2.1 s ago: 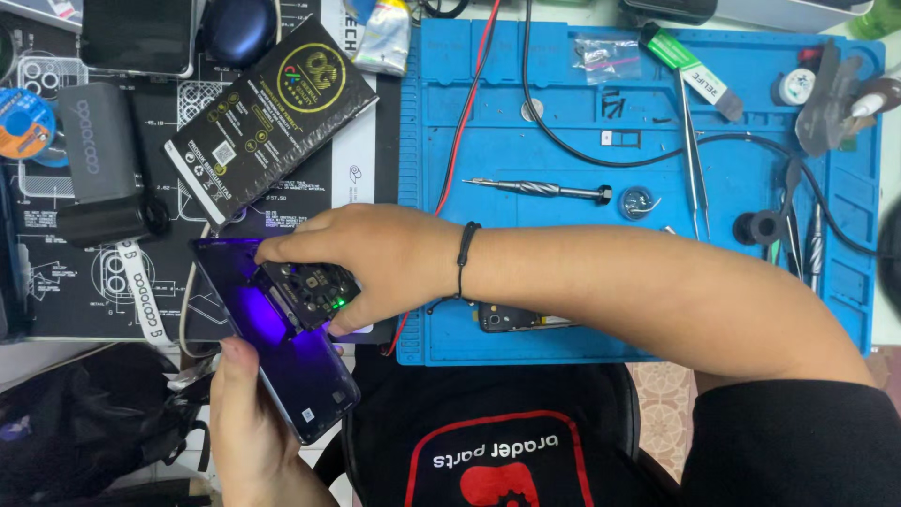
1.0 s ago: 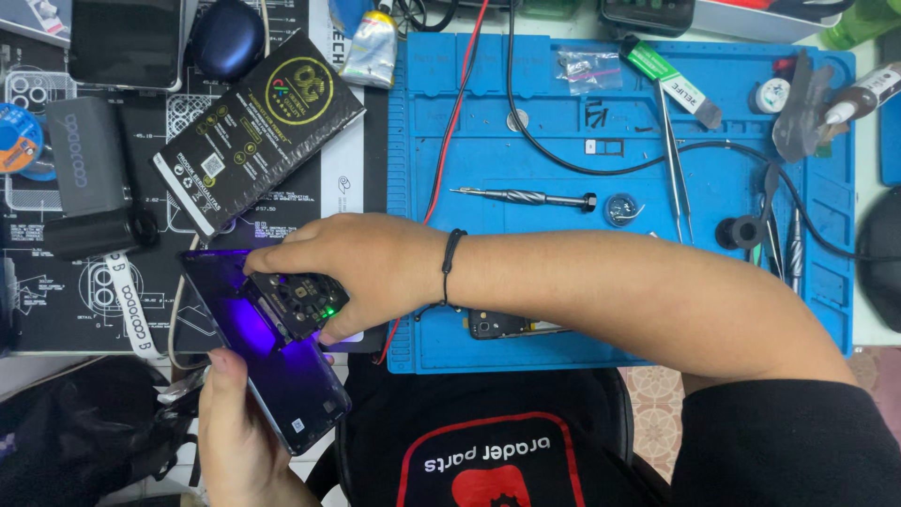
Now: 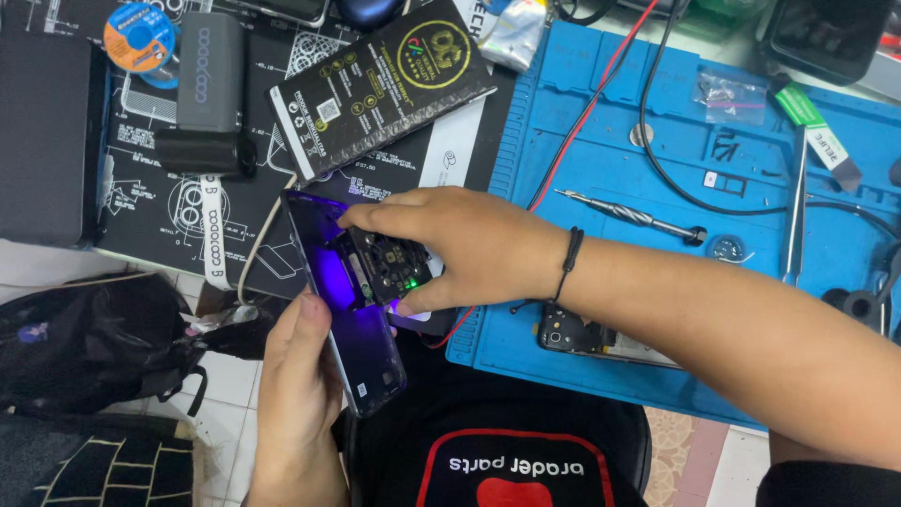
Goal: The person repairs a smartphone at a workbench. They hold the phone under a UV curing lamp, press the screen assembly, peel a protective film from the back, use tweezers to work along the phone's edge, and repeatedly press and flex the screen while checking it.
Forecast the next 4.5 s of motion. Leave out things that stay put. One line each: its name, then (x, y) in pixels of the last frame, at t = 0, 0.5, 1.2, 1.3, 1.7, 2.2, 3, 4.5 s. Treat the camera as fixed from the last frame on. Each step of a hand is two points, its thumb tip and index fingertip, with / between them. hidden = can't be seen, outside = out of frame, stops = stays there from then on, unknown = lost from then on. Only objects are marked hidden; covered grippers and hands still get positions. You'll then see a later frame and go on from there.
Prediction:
small black UV curing lamp: (383, 266) (383, 264) (382, 264) (383, 264) (383, 261) (382, 260) (381, 259) (394, 227)
dark phone back cover: (345, 303) (347, 301) (349, 301) (349, 301) (350, 299) (349, 298) (348, 297) (361, 269)
left hand: (308, 297)/(360, 279) (313, 292)/(364, 268) (315, 293)/(364, 264) (316, 290)/(367, 266) (314, 293)/(367, 271) (314, 289)/(368, 271) (316, 289)/(367, 267) (359, 283)/(353, 222)
right hand: (404, 312)/(342, 215) (402, 314)/(340, 211) (401, 311)/(340, 214) (406, 311)/(344, 213) (402, 310)/(341, 209) (405, 309)/(341, 210) (402, 310)/(337, 209) (426, 284)/(369, 190)

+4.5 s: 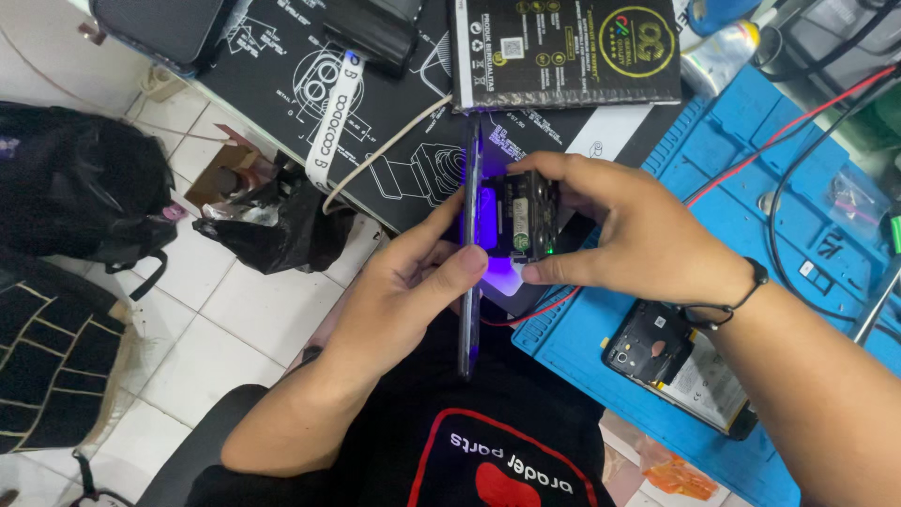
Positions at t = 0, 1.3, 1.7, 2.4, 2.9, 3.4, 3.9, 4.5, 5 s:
left hand: (476, 258)/(470, 193) (481, 276)/(471, 190) (490, 266)/(473, 185) (497, 269)/(476, 183) (492, 268)/(479, 187) (465, 247)/(476, 194) (460, 250)/(472, 197) stops
right hand: (532, 284)/(513, 171) (529, 290)/(515, 165) (526, 279)/(511, 162) (528, 280)/(517, 157) (526, 279)/(512, 159) (518, 288)/(504, 170) stops

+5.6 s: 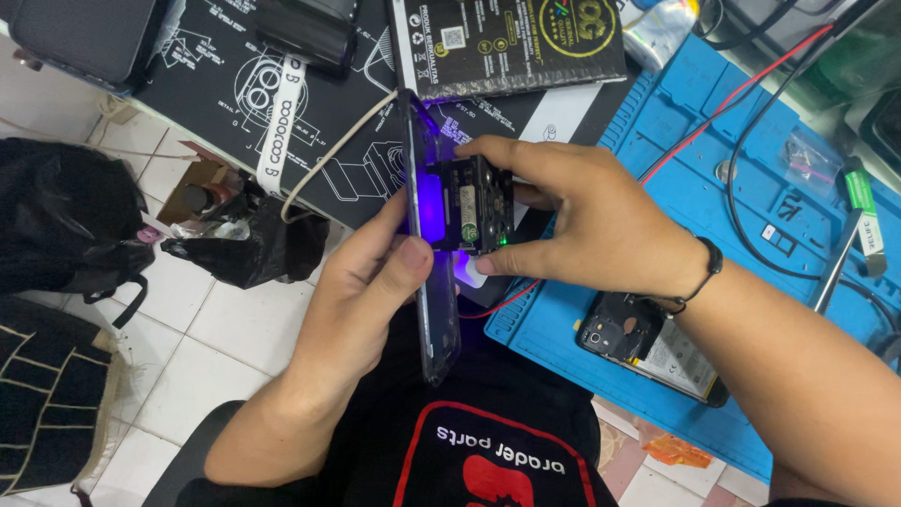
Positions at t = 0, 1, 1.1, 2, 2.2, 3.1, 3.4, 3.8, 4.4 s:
small black UV curing lamp: (476, 204) (482, 203) (484, 209) (543, 140) stops
dark phone back cover: (432, 237) (437, 243) (437, 243) (395, 301) (383, 294) (450, 328) (469, 331) (585, 346) (602, 345)
smartphone body with printed screen film: (653, 348) (653, 348) (653, 348) (653, 348) (653, 348) (641, 371) (807, 371) (690, 367) (676, 344)
left hand: (420, 245)/(433, 185) (426, 250)/(430, 188) (426, 248)/(435, 185) (375, 339)/(407, 269) (365, 321)/(396, 260) (449, 367)/(446, 298) (470, 365)/(467, 298) (595, 375)/(584, 288) (615, 381)/(605, 289)
right hand: (484, 274)/(458, 145) (488, 270)/(467, 141) (491, 278)/(466, 153) (608, 223)/(649, 169) (718, 330)/(740, 284) (662, 426)/(691, 348) (776, 457)/(790, 366) (679, 421)/(705, 365) (663, 411)/(690, 357)

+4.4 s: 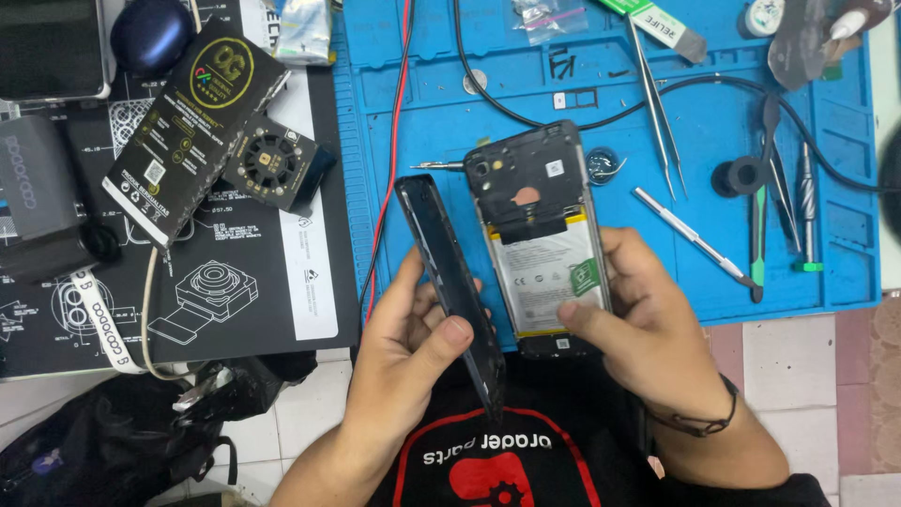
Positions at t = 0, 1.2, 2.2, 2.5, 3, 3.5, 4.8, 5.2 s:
dark phone back cover: (452, 293) (460, 284) (481, 285) (499, 290) (497, 287) (494, 285) (498, 255) (500, 257)
smartphone body with printed screen film: (539, 239) (542, 246) (513, 281) (529, 285) (528, 277) (516, 284) (501, 258) (497, 260)
left hand: (464, 322)/(440, 237) (472, 312)/(445, 225) (509, 327)/(458, 228) (530, 338)/(479, 236) (534, 338)/(477, 233) (533, 339)/(473, 233) (476, 284)/(474, 219) (499, 304)/(468, 207)
right hand: (565, 308)/(561, 242) (573, 314)/(566, 232) (534, 350)/(523, 258) (541, 333)/(537, 254) (539, 325)/(532, 252) (535, 322)/(516, 261) (536, 239)/(552, 193) (538, 239)/(567, 192)

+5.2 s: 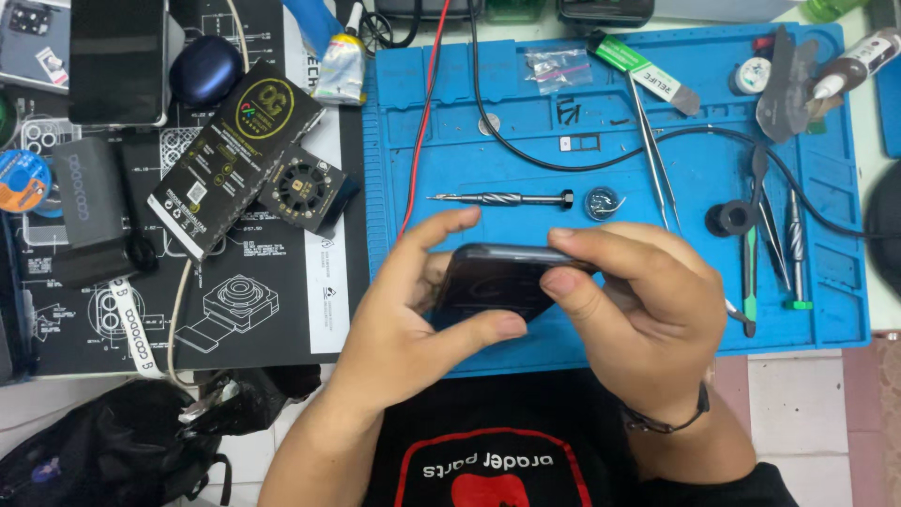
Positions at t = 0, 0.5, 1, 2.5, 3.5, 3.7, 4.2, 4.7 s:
smartphone body with printed screen film: (504, 289) (468, 289) (434, 279) (452, 301) (459, 318) (462, 325) (457, 326) (464, 333)
left hand: (505, 330)/(479, 239) (469, 295)/(464, 256) (435, 283)/(433, 246) (462, 305)/(456, 264) (467, 314)/(452, 256) (463, 321)/(452, 253) (454, 325)/(446, 256) (468, 345)/(453, 268)
right hand: (542, 271)/(569, 231) (487, 302)/(529, 302) (480, 337)/(518, 302) (494, 342)/(516, 272) (522, 349)/(538, 272) (525, 333)/(518, 288) (511, 356)/(506, 300) (535, 344)/(534, 330)

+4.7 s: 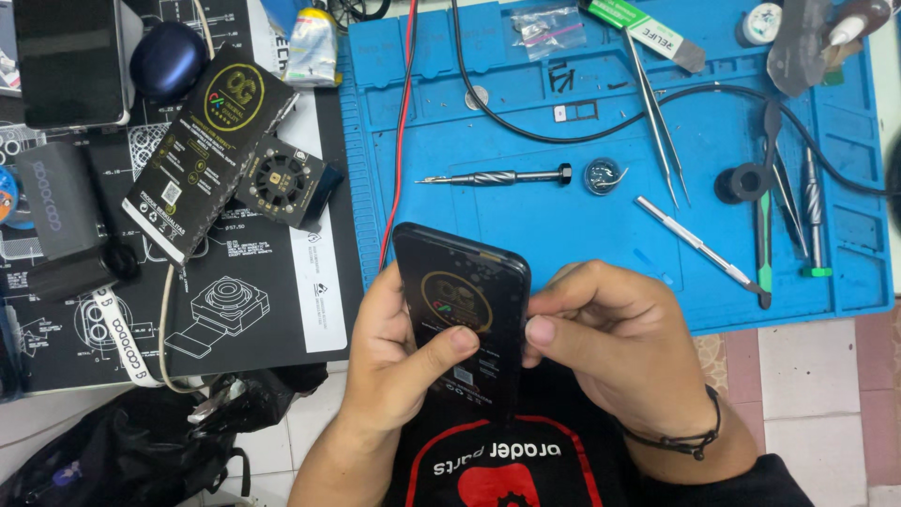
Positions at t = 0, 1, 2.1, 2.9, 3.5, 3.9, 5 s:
smartphone body with printed screen film: (465, 321) (453, 316) (458, 320) (461, 315) (454, 312) (449, 310) (450, 272)
left hand: (469, 333)/(449, 253) (456, 313)/(442, 242) (462, 314)/(451, 244) (466, 314)/(451, 244) (460, 306)/(437, 232) (455, 305)/(429, 226) (445, 296)/(408, 212)
right hand: (539, 328)/(537, 313) (535, 327)/(516, 290) (524, 322)/(523, 298) (528, 315)/(528, 293) (530, 315)/(517, 282) (519, 325)/(512, 284) (478, 351)/(508, 240)

